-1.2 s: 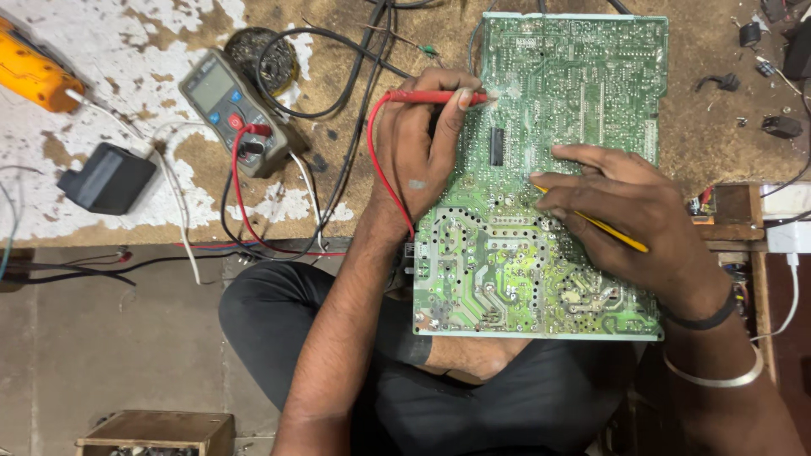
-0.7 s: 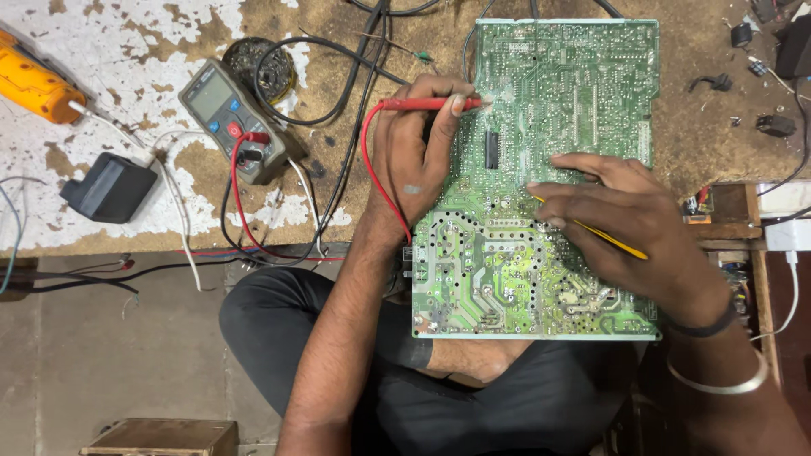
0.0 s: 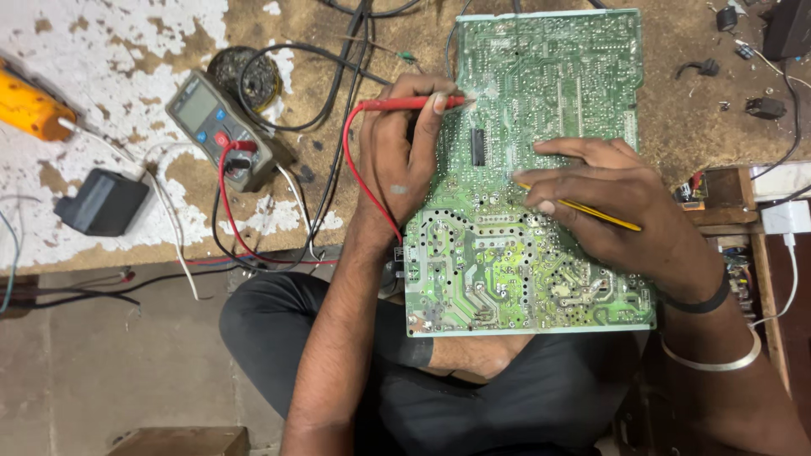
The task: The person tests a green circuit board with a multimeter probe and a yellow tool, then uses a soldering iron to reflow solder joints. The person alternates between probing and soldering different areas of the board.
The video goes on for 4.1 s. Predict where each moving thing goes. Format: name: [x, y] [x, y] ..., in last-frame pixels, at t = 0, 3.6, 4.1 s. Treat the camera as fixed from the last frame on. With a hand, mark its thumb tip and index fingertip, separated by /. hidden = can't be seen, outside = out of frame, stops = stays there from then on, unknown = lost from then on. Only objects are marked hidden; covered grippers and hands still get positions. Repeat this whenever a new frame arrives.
red multimeter probe: [416, 103] [499, 130] [507, 127]
left hand: [437, 93]/[447, 92] [524, 144]/[532, 134] [527, 144]/[530, 130]

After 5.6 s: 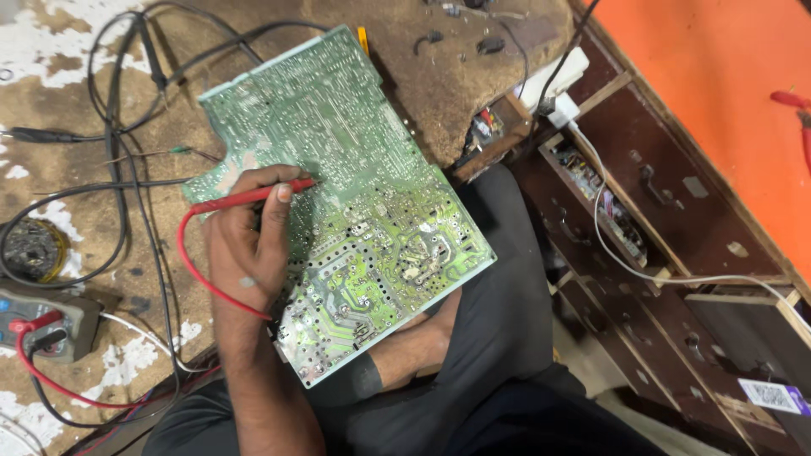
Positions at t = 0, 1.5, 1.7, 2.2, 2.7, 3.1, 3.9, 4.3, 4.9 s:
red multimeter probe: [253, 195] [267, 204] [254, 195] [257, 196] [258, 196] [256, 198] [260, 187] [255, 187] outside
red and black soldering iron: hidden hidden [623, 60] [599, 85] [588, 73] [597, 62] [613, 39] [601, 51] [302, 72]
left hand: [283, 186]/[293, 178] [285, 200]/[297, 192] [281, 184]/[295, 175] [280, 189]/[295, 182] [282, 192]/[296, 187] [278, 194]/[293, 186] [286, 180]/[300, 172] [281, 180]/[292, 170] outside

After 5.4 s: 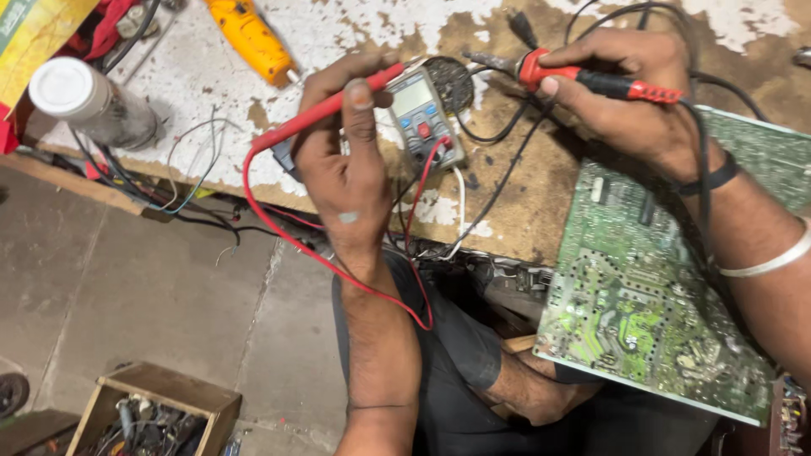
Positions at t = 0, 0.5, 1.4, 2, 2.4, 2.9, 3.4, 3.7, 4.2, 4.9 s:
red multimeter probe: [332, 105] [316, 101] [651, 180] [676, 194] [666, 196] [669, 195] stops
red and black soldering iron: [564, 76] [528, 68] outside outside outside outside outside outside outside outside
left hand: [360, 86]/[374, 72] [342, 84]/[361, 72] [684, 186]/[686, 176] [708, 208]/[702, 203] [700, 209]/[694, 205] [701, 209]/[697, 205] [700, 205]/[696, 202] [700, 205]/[695, 202] [701, 204]/[696, 202] [708, 203]/[700, 204]
right hand: [544, 80]/[543, 59] [507, 77]/[504, 61] outside outside outside outside outside outside outside outside

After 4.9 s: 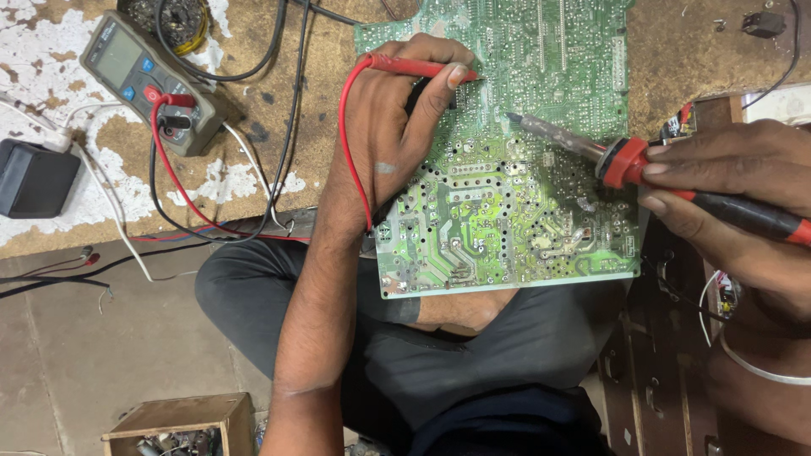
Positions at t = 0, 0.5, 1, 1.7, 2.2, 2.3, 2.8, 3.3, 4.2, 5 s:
red and black soldering iron: [641, 168] [639, 169] [641, 166] [643, 166] [736, 175] [747, 176] [709, 142] [719, 132] stops
right hand: [646, 208]/[653, 186] [643, 215]/[649, 215] [641, 217]/[637, 208] [640, 202]/[642, 189] [744, 197]/[762, 177] [749, 197]/[768, 177] [716, 175]/[722, 145] [719, 166]/[726, 140] [723, 167]/[723, 143] [738, 171]/[737, 144]

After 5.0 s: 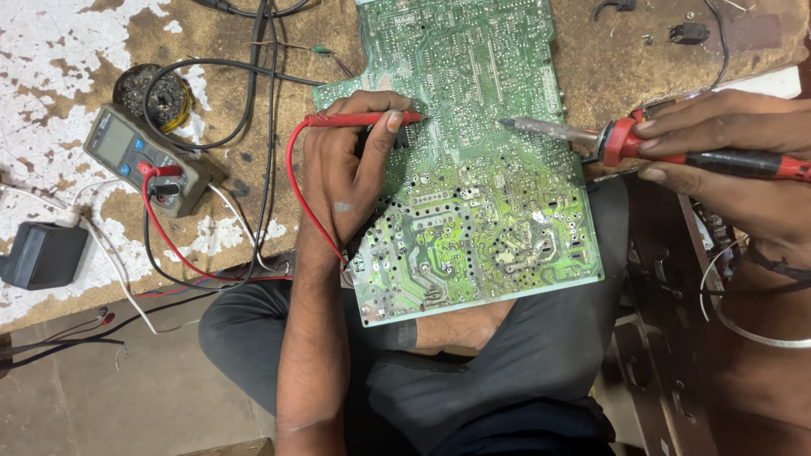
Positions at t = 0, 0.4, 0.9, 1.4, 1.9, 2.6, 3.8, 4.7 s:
red and black soldering iron: [640, 144] [651, 140] [635, 140] [628, 160] [618, 164] [632, 146] [639, 114] [639, 114]
right hand: [668, 174]/[661, 151] [671, 178]/[670, 154] [652, 169]/[642, 144] [632, 194]/[616, 168] [625, 205]/[605, 168] [625, 173]/[625, 144] [642, 140]/[639, 109] [645, 141]/[639, 116]

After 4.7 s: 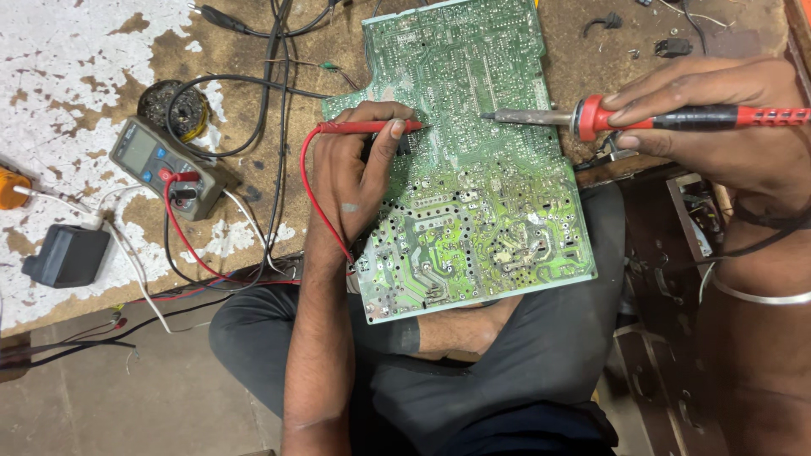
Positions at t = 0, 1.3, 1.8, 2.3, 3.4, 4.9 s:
red multimeter probe: [370, 127] [369, 127] [370, 126] [371, 128] [369, 129] [392, 144]
red and black soldering iron: [621, 118] [617, 121] [613, 127] [608, 130] [584, 129] [552, 175]
left hand: [397, 121]/[405, 122] [396, 122]/[406, 122] [395, 122]/[404, 119] [398, 124]/[407, 120] [396, 126]/[406, 128] [411, 134]/[418, 131]
right hand: [628, 143]/[621, 119] [622, 145]/[614, 126] [623, 146]/[615, 127] [615, 150]/[613, 127] [579, 148]/[575, 121] [539, 185]/[536, 161]

